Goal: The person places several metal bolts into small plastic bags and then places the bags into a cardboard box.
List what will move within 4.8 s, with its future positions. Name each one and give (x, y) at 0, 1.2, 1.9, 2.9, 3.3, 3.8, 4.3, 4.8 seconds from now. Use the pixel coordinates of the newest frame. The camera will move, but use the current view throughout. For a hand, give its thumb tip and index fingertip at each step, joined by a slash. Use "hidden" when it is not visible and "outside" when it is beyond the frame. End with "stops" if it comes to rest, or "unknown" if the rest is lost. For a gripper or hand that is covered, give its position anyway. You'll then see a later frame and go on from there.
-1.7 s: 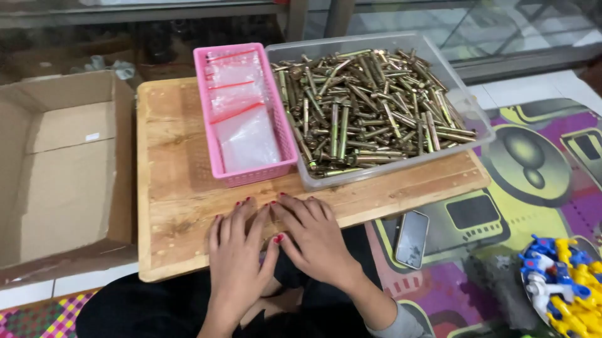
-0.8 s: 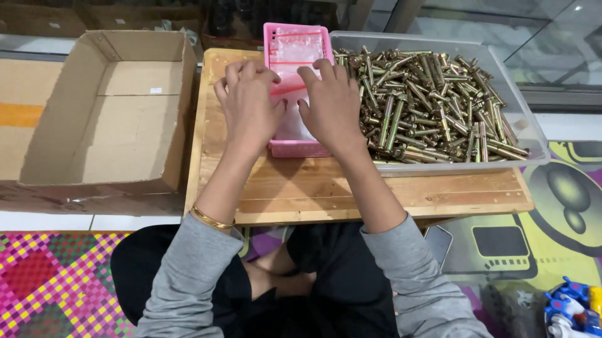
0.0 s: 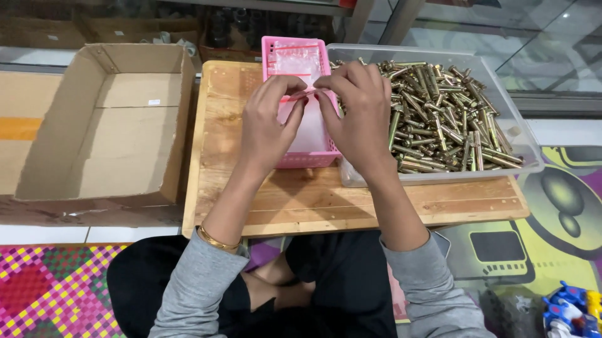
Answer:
small clear zip bag with red seal: (303, 113) (438, 157) (412, 107) (383, 138) (382, 121) (366, 91) (370, 134) (364, 156)
long brass-colored anchor bolt: (394, 130) (394, 130) (394, 130) (394, 130) (394, 130) (394, 130) (426, 114) (426, 95)
left hand: (302, 103)/(303, 87) (455, 150)/(463, 148) (410, 107)/(427, 93) (386, 146)/(414, 112) (405, 127)/(413, 89) (381, 67)/(370, 25) (395, 96)/(414, 87) (401, 144)/(416, 133)
right hand: (320, 96)/(317, 87) (458, 153)/(468, 153) (426, 103)/(426, 104) (380, 169)/(383, 149) (436, 117)/(423, 98) (399, 124)/(407, 108) (442, 100)/(455, 88) (447, 70)/(451, 55)

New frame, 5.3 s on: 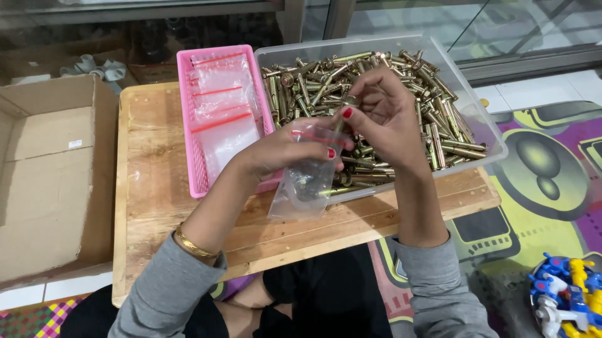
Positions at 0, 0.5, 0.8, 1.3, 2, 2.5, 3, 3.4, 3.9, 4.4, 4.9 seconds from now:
small clear zip bag with red seal: (306, 173) (326, 145) (324, 140) (320, 142) (300, 120) (304, 123) (319, 138) (314, 136) (304, 130) stops
long brass-colored anchor bolt: (335, 131) (338, 148) (336, 150) (331, 156) (310, 134) (310, 138) (323, 149) (321, 148) (311, 144) stops
long brass-colored anchor bolt: (329, 153) (329, 153) (329, 153) (329, 153) (329, 153) (413, 73) (352, 107) (315, 127) (302, 132) (299, 134) (297, 139)
left hand: (332, 152)/(348, 132) (349, 130)/(366, 43) (344, 140)/(341, 58) (328, 151)/(337, 127) (303, 123)/(310, 115) (307, 127)/(314, 109) (318, 151)/(330, 128) (320, 137)/(325, 134) (315, 126)/(319, 122) (306, 114)/(310, 101) (301, 122)/(299, 96)
right hand: (344, 106)/(354, 87) (345, 139)/(343, 120) (341, 110)/(349, 119) (337, 122)/(336, 122) (326, 130)/(325, 107) (464, 79)/(472, 70) (383, 85)/(394, 65) (337, 119)/(350, 104) (326, 130)/(326, 116) (324, 123)/(325, 124) (327, 119)/(327, 119)

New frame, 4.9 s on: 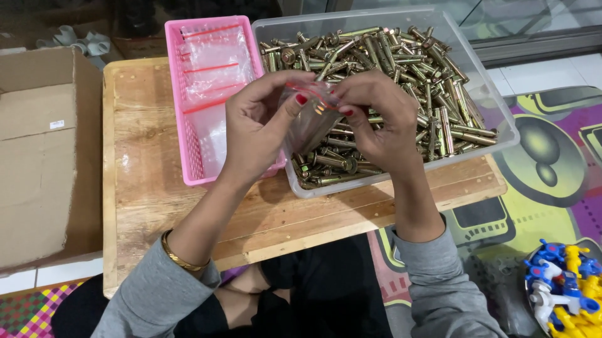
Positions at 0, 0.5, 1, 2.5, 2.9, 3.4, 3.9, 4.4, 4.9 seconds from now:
small clear zip bag with red seal: (309, 117) (332, 122) (321, 101) (271, 81) (272, 79) (280, 81) (285, 82) (288, 84) (295, 85)
long brass-colored anchor bolt: (317, 132) (350, 137) (330, 110) (280, 101) (282, 101) (288, 105) (293, 105) (295, 110) (298, 112)
long brass-colored anchor bolt: (307, 124) (339, 132) (315, 106) (265, 97) (268, 97) (273, 100) (275, 99) (277, 101) (282, 103)
long brass-colored anchor bolt: hidden hidden hidden hidden hidden hidden hidden (379, 101) (344, 24)
left hand: (308, 104)/(307, 74) (324, 124)/(330, 71) (310, 107)/(318, 95) (247, 76)/(255, 59) (252, 76)/(257, 56) (258, 78)/(270, 60) (263, 79)/(273, 59) (268, 82)/(279, 61) (274, 84)/(287, 69)
right hand: (336, 101)/(336, 102) (363, 85)/(369, 89) (365, 98)/(366, 87) (316, 135)/(303, 129) (316, 170)/(333, 162) (321, 162)/(314, 153) (320, 164)/(308, 153) (405, 78)/(432, 64) outside

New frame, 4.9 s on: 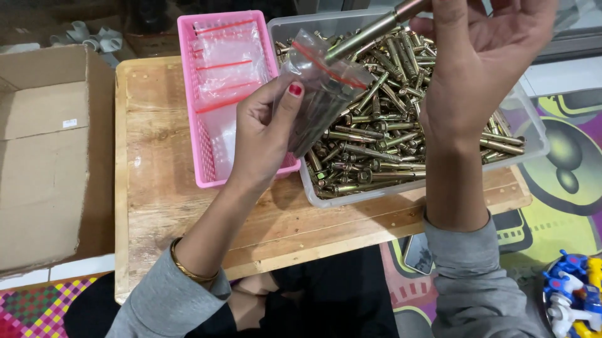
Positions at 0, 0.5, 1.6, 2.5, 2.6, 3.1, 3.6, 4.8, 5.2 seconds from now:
small clear zip bag with red seal: (322, 93) (327, 101) (317, 120) (219, 197) (214, 207) (217, 227) (220, 238) (230, 233) (231, 247)
long brass-colored anchor bolt: (323, 122) (324, 130) (334, 139) (242, 182) (233, 194) (238, 221) (238, 233) (243, 228) (253, 242)
long brass-colored anchor bolt: (312, 115) (315, 124) (323, 139) (224, 193) (215, 204) (222, 226) (221, 240) (227, 237) (225, 251)
long brass-colored anchor bolt: (378, 29) (358, 57) (312, 123) (195, 190) (186, 203) (199, 229) (199, 242) (210, 243) (208, 248)
left hand: (299, 92)/(312, 75) (305, 102)/(321, 86) (320, 119)/(324, 92) (204, 202)/(201, 176) (192, 211)/(191, 182) (203, 239)/(208, 217) (194, 252)/(215, 223) (193, 242)/(202, 238) (205, 248)/(214, 243)
right hand: outside (403, 19)/outside (327, 108)/(322, 105) (248, 189)/(246, 168) (233, 201)/(234, 174) (254, 213)/(249, 205) (258, 220)/(253, 213) (256, 223)/(255, 211) (227, 253)/(235, 226)

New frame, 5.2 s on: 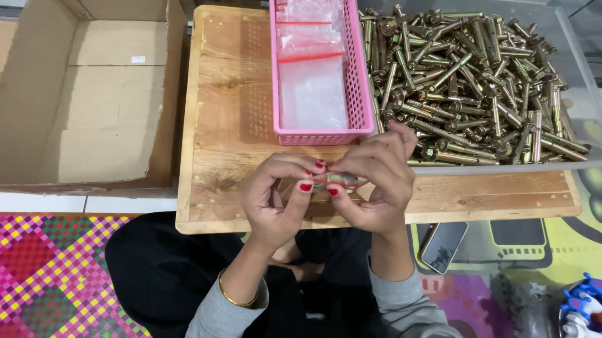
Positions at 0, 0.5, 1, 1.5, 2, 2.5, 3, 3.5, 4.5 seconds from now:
small clear zip bag with red seal: (327, 182) (324, 187) (324, 183) (331, 174) (336, 158) (330, 162) stops
long brass-colored anchor bolt: (348, 180) (348, 187) (346, 184) (351, 172) (359, 161) (353, 164) stops
long brass-colored anchor bolt: (321, 184) hidden hidden hidden hidden hidden hidden hidden (321, 165)
long brass-colored anchor bolt: (303, 181) (301, 185) (301, 180) (303, 174) (309, 155) (304, 161) (310, 166) (309, 165) hidden
left hand: (310, 176)/(312, 176) (323, 183)/(319, 179) (320, 174)/(317, 176) (323, 177)/(322, 169) (320, 162)/(325, 150) (321, 163)/(320, 152) (328, 165)/(326, 159) (325, 161)/(324, 159) (313, 156)/(310, 156)
right hand: (324, 186)/(328, 166) (319, 184)/(322, 178) (319, 184)/(323, 177) (330, 179)/(333, 166) (339, 165)/(338, 151) (328, 163)/(330, 150) (328, 159)/(332, 160) stops

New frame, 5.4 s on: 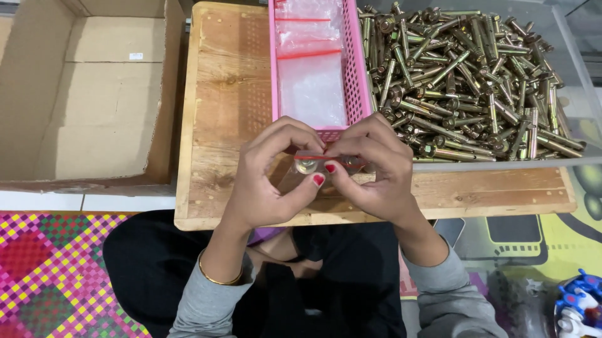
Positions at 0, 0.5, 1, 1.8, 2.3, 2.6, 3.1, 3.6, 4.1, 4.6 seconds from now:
long brass-colored anchor bolt: (326, 167) (333, 172) (330, 179) (330, 178) (330, 176) (329, 176) (329, 176) (326, 173) (323, 171) (321, 171)
long brass-colored anchor bolt: (306, 165) (302, 171) (299, 176) (301, 177) (300, 175) (300, 174) (300, 175) (302, 174) hidden hidden
left hand: (327, 176)/(322, 157) (325, 170)/(321, 167) (326, 171)/(322, 173) (328, 167)/(323, 174) (326, 164)/(322, 171) (326, 166)/(323, 169) (327, 166)/(324, 169) (332, 166)/(329, 169) (302, 167)/(305, 161) (306, 166)/(302, 169)
right hand: (325, 162)/(327, 157) (342, 174)/(338, 161) (332, 174)/(336, 167) (331, 171)/(334, 173) (331, 168)/(334, 170) (331, 169)/(336, 170) (333, 167)/(337, 170) (331, 163)/(336, 171) (334, 172)/(337, 166) (333, 173)/(338, 168)

